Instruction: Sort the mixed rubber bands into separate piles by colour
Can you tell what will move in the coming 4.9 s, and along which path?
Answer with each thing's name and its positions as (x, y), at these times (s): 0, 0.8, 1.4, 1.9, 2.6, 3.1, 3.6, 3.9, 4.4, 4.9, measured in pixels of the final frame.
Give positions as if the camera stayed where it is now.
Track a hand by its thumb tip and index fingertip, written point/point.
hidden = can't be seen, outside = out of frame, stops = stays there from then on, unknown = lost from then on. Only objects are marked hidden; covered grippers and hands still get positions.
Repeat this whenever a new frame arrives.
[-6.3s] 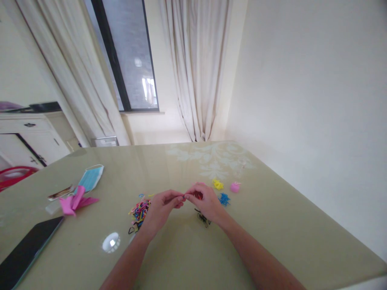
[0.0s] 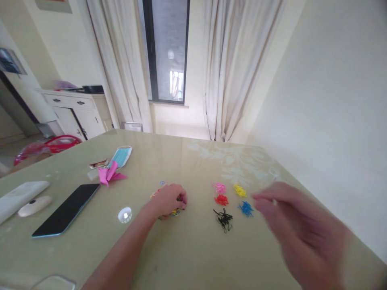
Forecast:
blue rubber band: hidden (205, 197) (235, 184) (244, 202) hidden hidden hidden hidden hidden hidden
black rubber band: hidden hidden hidden hidden (209, 200) (228, 188) (234, 186) (233, 187) (228, 191) (224, 210)
left hand: (183, 206)/(184, 205) (205, 197)/(206, 198) (182, 205)/(183, 207) (192, 190)/(191, 194) (210, 203)/(207, 201) (185, 196)/(184, 195) (186, 192)/(186, 194) (187, 187)/(189, 190) (189, 185)/(188, 189) (201, 192)/(199, 192)
right hand: (240, 199)/(237, 195) (206, 198)/(205, 198) (237, 185)/(237, 186) (248, 204)/(249, 206) (212, 199)/(211, 203) (232, 188)/(231, 192) (238, 186)/(236, 190) (236, 187)/(236, 191) (231, 191)/(231, 196) (225, 211)/(230, 215)

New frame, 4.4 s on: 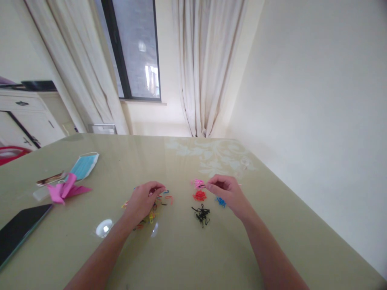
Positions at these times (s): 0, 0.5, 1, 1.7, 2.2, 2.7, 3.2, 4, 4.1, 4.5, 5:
black rubber band: (202, 187) (202, 205) hidden hidden hidden hidden hidden hidden hidden hidden hidden
pink rubber band: hidden (176, 194) (183, 198) (201, 182) (199, 182) hidden hidden hidden hidden hidden hidden
red rubber band: hidden hidden hidden hidden (176, 190) (181, 195) (200, 183) hidden hidden hidden hidden
orange-red rubber band: hidden hidden hidden hidden hidden hidden hidden (183, 195) (188, 195) (207, 179) (205, 184)
left hand: (165, 187)/(165, 191) (176, 192)/(176, 192) (183, 197)/(183, 198) (166, 195)/(169, 198) (176, 192)/(176, 192) (181, 196)/(180, 195) (173, 200)/(176, 203) (183, 196)/(182, 196) (180, 194)/(181, 195) (166, 195)/(169, 195) (163, 192)/(168, 193)
right hand: (205, 186)/(205, 191) (203, 206)/(208, 209) (190, 197)/(190, 201) (205, 179)/(204, 184) (199, 181)/(197, 185) (186, 190)/(187, 194) (202, 181)/(202, 185) (185, 196)/(185, 199) (188, 193)/(188, 198) (211, 179)/(209, 184) (205, 183)/(206, 186)

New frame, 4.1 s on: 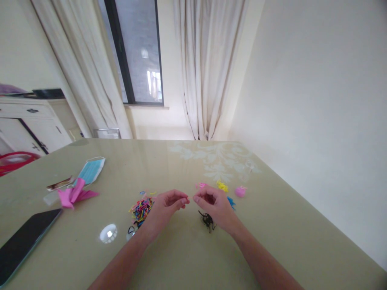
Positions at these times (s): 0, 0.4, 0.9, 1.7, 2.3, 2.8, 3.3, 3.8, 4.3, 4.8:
orange-red rubber band: (194, 198) (214, 182) (210, 187) hidden hidden hidden hidden hidden hidden hidden
black rubber band: hidden hidden hidden (188, 200) (213, 182) (209, 201) hidden hidden hidden hidden
blue rubber band: hidden hidden hidden hidden hidden hidden (191, 203) (219, 178) (224, 185) (227, 196)
left hand: (186, 198)/(187, 198) (172, 199)/(175, 198) (169, 195)/(173, 196) (189, 201)/(188, 201) (185, 200)/(186, 201) (180, 196)/(181, 195) (191, 204)/(190, 203) (167, 201)/(169, 199) (168, 194)/(168, 198) (172, 192)/(172, 192)
right hand: (194, 196)/(195, 201) (217, 182)/(215, 187) (211, 185)/(211, 189) (189, 199)/(189, 201) (217, 180)/(215, 183) (210, 197)/(211, 203) (195, 203)/(194, 206) (223, 177)/(220, 180) (226, 185)/(226, 187) (232, 195)/(236, 202)

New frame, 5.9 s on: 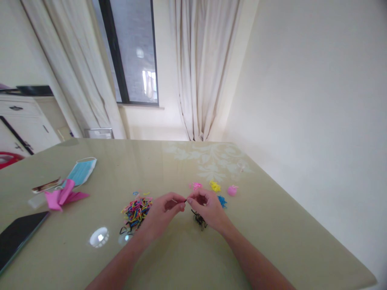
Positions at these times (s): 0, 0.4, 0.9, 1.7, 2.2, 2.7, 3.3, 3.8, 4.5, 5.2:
black rubber band: (186, 201) (187, 203) (187, 201) (209, 182) (198, 209) hidden hidden hidden hidden hidden
red rubber band: hidden hidden hidden hidden (176, 193) (186, 202) (207, 181) (196, 196) hidden hidden
blue rubber band: hidden hidden hidden hidden hidden hidden hidden hidden (185, 204) (214, 183)
left hand: (186, 203)/(186, 203) (186, 203)/(185, 204) (189, 203)/(186, 202) (153, 197)/(155, 199) (173, 193)/(172, 196) (184, 202)/(183, 205) (154, 197)/(154, 193) (158, 192)/(159, 195) (184, 204)/(185, 207) (155, 203)/(157, 206)
right hand: (187, 200)/(188, 204) (189, 205)/(189, 205) (188, 199)/(190, 203) (211, 182)/(210, 187) (197, 206)/(200, 207) (189, 201)/(190, 201) (212, 180)/(210, 183) (199, 193)/(198, 198) (187, 203)/(188, 205) (217, 181)/(218, 187)

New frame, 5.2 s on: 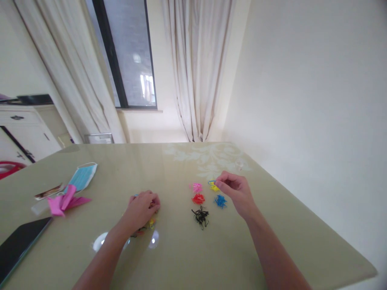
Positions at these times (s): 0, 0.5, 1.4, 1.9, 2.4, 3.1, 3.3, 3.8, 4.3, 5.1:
blue rubber band: (212, 182) (221, 196) hidden hidden hidden hidden hidden hidden hidden hidden
black rubber band: hidden hidden hidden hidden hidden (184, 197) (207, 184) (199, 205) hidden hidden
red rubber band: hidden hidden hidden hidden hidden hidden hidden (171, 197) (183, 202) (203, 183)
left hand: (156, 204)/(157, 207) (166, 194)/(165, 198) (173, 192)/(174, 189) (157, 207)/(156, 208) (161, 194)/(163, 197) (180, 205)/(179, 204) (166, 198)/(168, 200) (170, 198)/(171, 198) (185, 202)/(180, 202) (169, 187)/(168, 185)
right hand: (215, 180)/(217, 186) (220, 193)/(228, 197) (197, 191)/(197, 194) (203, 186)/(203, 189) (199, 194)/(200, 197) (186, 197)/(189, 201) (208, 186)/(208, 190) (200, 203)/(202, 209) (191, 204)/(193, 204) (205, 183)/(204, 185)

